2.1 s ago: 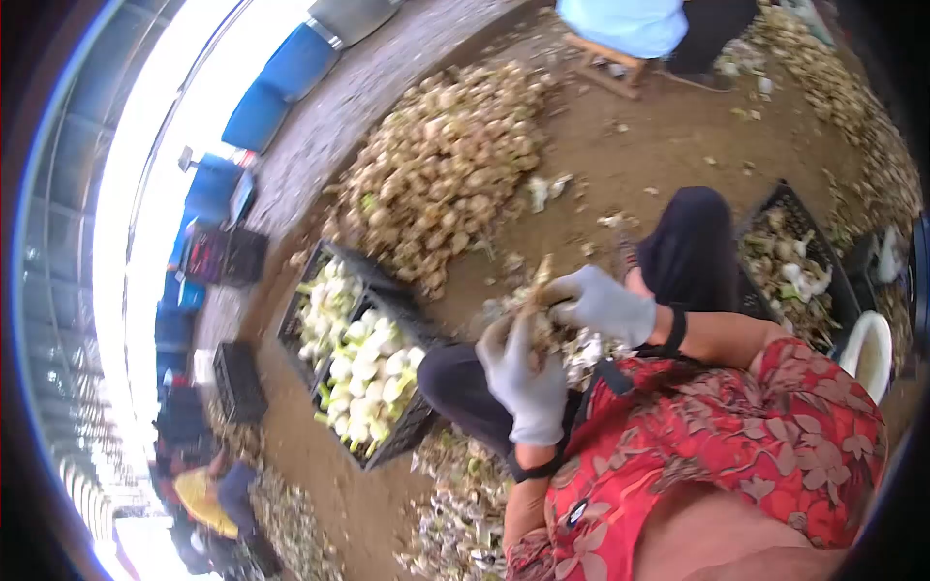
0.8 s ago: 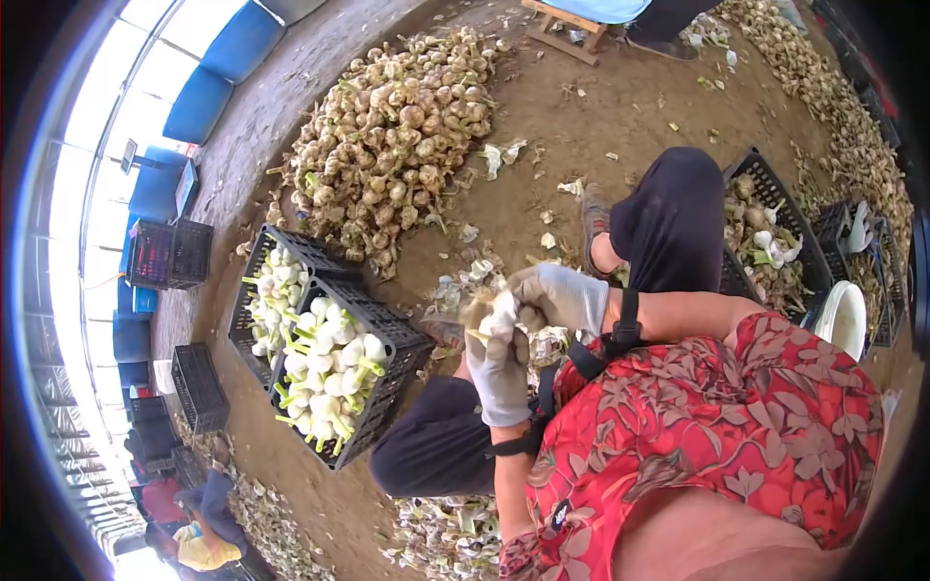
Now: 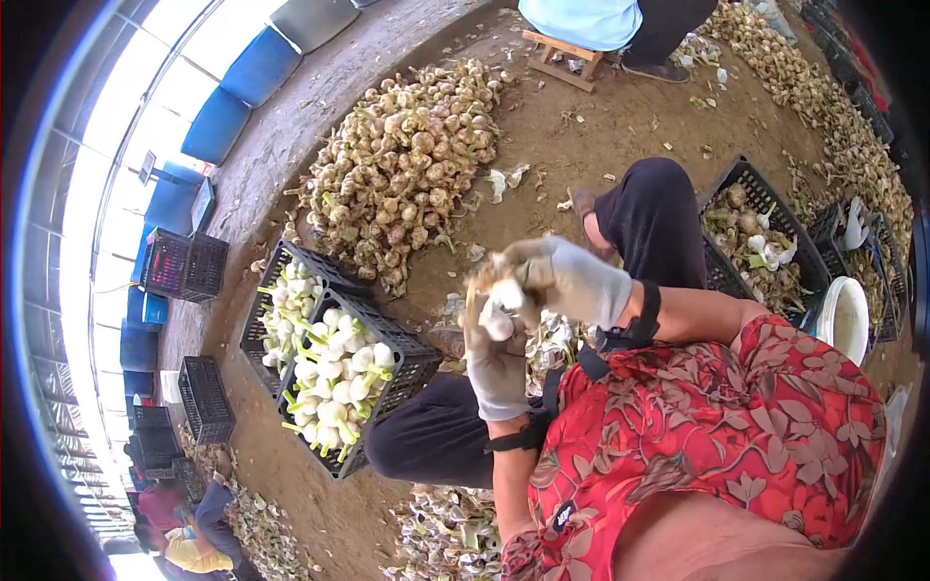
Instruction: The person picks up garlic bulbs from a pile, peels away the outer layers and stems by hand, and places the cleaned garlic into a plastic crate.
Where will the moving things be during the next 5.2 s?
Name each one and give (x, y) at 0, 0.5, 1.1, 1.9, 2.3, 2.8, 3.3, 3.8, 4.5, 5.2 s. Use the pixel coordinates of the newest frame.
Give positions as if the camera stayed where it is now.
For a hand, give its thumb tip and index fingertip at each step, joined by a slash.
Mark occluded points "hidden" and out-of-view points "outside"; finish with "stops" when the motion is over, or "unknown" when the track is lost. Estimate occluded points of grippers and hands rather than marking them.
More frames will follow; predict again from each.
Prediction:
garlic bulb: (498, 314) (466, 337) (441, 341) hidden hidden hidden hidden hidden hidden hidden
left hand: (463, 330)/(475, 297) (442, 340)/(452, 313) (426, 336)/(435, 324) (365, 287)/(367, 282) (610, 334)/(614, 320) (508, 441)/(506, 433) (516, 346)/(506, 351) (545, 391)/(537, 384) (541, 319)/(534, 309) (562, 381)/(572, 369)
right hand: (518, 268)/(498, 268) (525, 274)/(491, 240) (525, 369)/(515, 366) (462, 197)/(460, 187) (480, 169)/(482, 171) (480, 169)/(480, 170) (502, 157)/(501, 160) (523, 165)/(523, 162) (544, 161)/(543, 160) (550, 155)/(547, 158)

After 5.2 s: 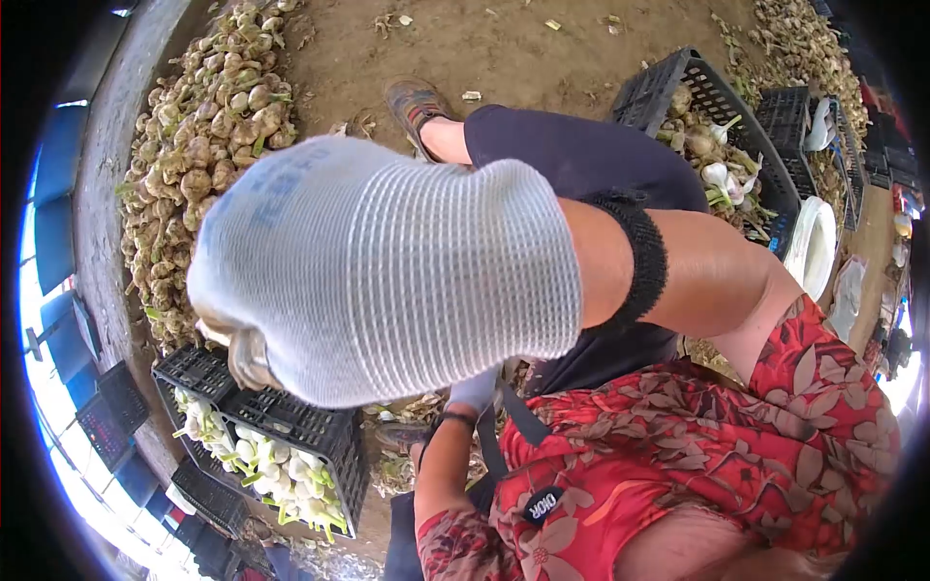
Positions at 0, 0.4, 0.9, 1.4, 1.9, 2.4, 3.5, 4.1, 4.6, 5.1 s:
left hand: (496, 376)/(502, 356) (364, 426)/(342, 412) (402, 508)/(366, 509) (497, 428)/(474, 409) (517, 479)/(502, 468) (505, 476)/(495, 467) (67, 345)/(71, 342) (215, 207)/(198, 192) (304, 282)/(288, 255) (247, 308)/(227, 310)
right hand: (288, 343)/(296, 303) (243, 374)/(242, 329) (244, 281)/(250, 248) (308, 241)/(310, 224) (502, 328)/(498, 322) (546, 273)/(542, 269) (89, 101)/(105, 73) (202, 184)/(199, 150) (247, 245)/(224, 229) (253, 184)/(247, 155)

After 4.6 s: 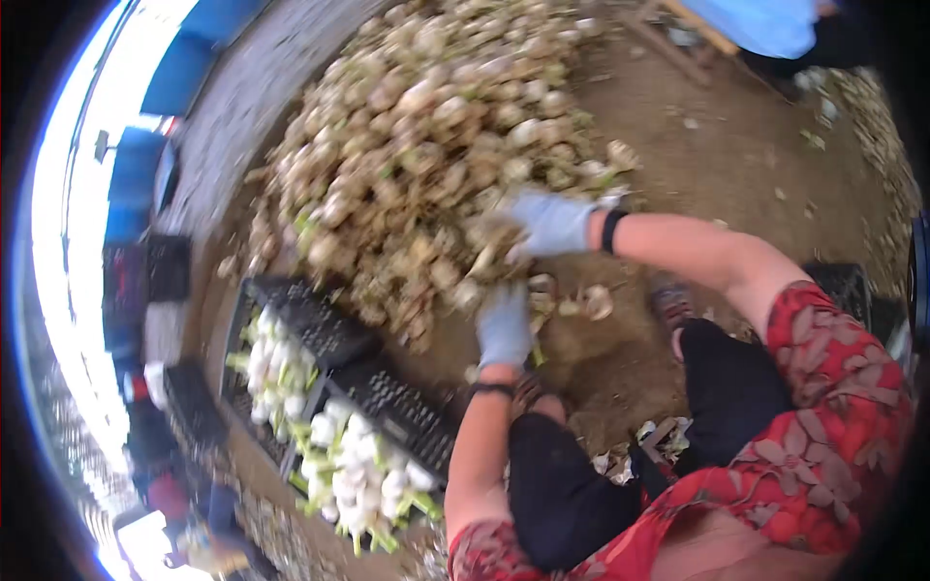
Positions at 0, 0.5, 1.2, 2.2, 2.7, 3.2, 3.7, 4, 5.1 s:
garlic bulb with green stem: hidden (540, 306) (545, 301) (535, 290) (544, 296) (534, 302) (535, 297) (534, 326) (520, 319)
left hand: (522, 314)/(520, 278) (451, 307)/(424, 294) (550, 329)/(548, 300) (564, 302)/(509, 271) (572, 306)/(518, 278) (485, 284)/(548, 289) (517, 305)/(528, 278) (543, 331)/(545, 312) (492, 296)/(520, 273)
right hand: (516, 254)/(490, 218) (541, 194)/(541, 159) (613, 210)/(627, 187) (543, 270)/(538, 265) (562, 275)/(550, 271) (571, 295)/(561, 284) (584, 291)/(565, 288) (646, 192)/(646, 175) (604, 265)/(575, 229)

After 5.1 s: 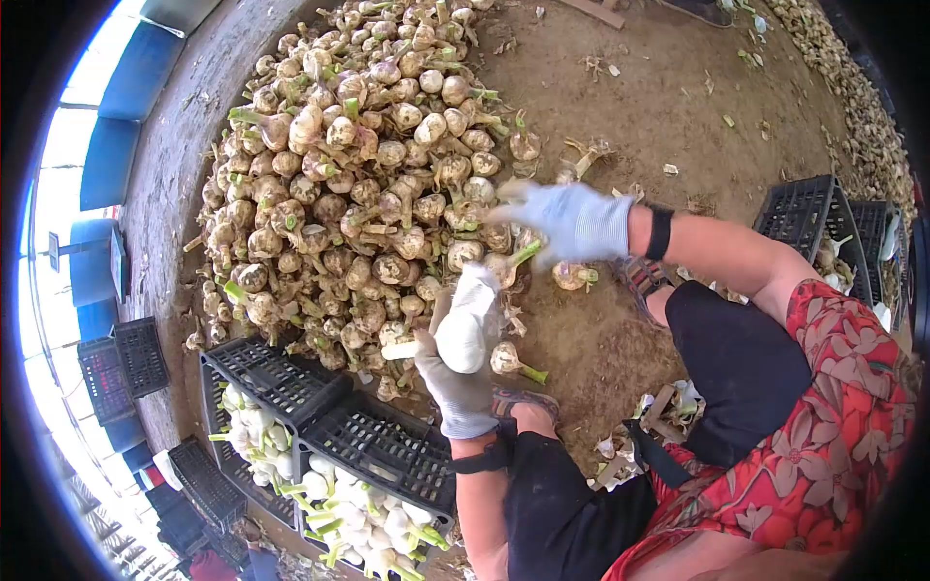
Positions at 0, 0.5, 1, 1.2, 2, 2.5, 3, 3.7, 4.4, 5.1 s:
garlic bulb with green stem: (461, 340) (395, 359) (404, 360) (343, 437) hidden hidden hidden hidden hidden hidden
garlic bulb with green stem: (506, 359) (506, 359) (501, 363) (499, 365) (455, 322) (445, 326) (461, 332) (477, 329) (482, 339) (459, 363)
left hand: (418, 327)/(448, 290) (379, 346)/(393, 316) (379, 371)/(395, 343) (330, 447)/(320, 424) (481, 350)/(416, 325) (465, 337)/(427, 317) (471, 333)/(429, 313) (473, 326)/(457, 309) (462, 340)/(472, 300) (414, 352)/(445, 313)
right hand: (542, 255)/(497, 223) (586, 417)/(551, 404) (487, 479)/(478, 474) (545, 403)/(507, 392) (440, 307)/(443, 305) (487, 311)/(461, 311) (477, 315)/(472, 309) (505, 328)/(492, 327) (503, 311)/(495, 318) (482, 352)/(470, 335)

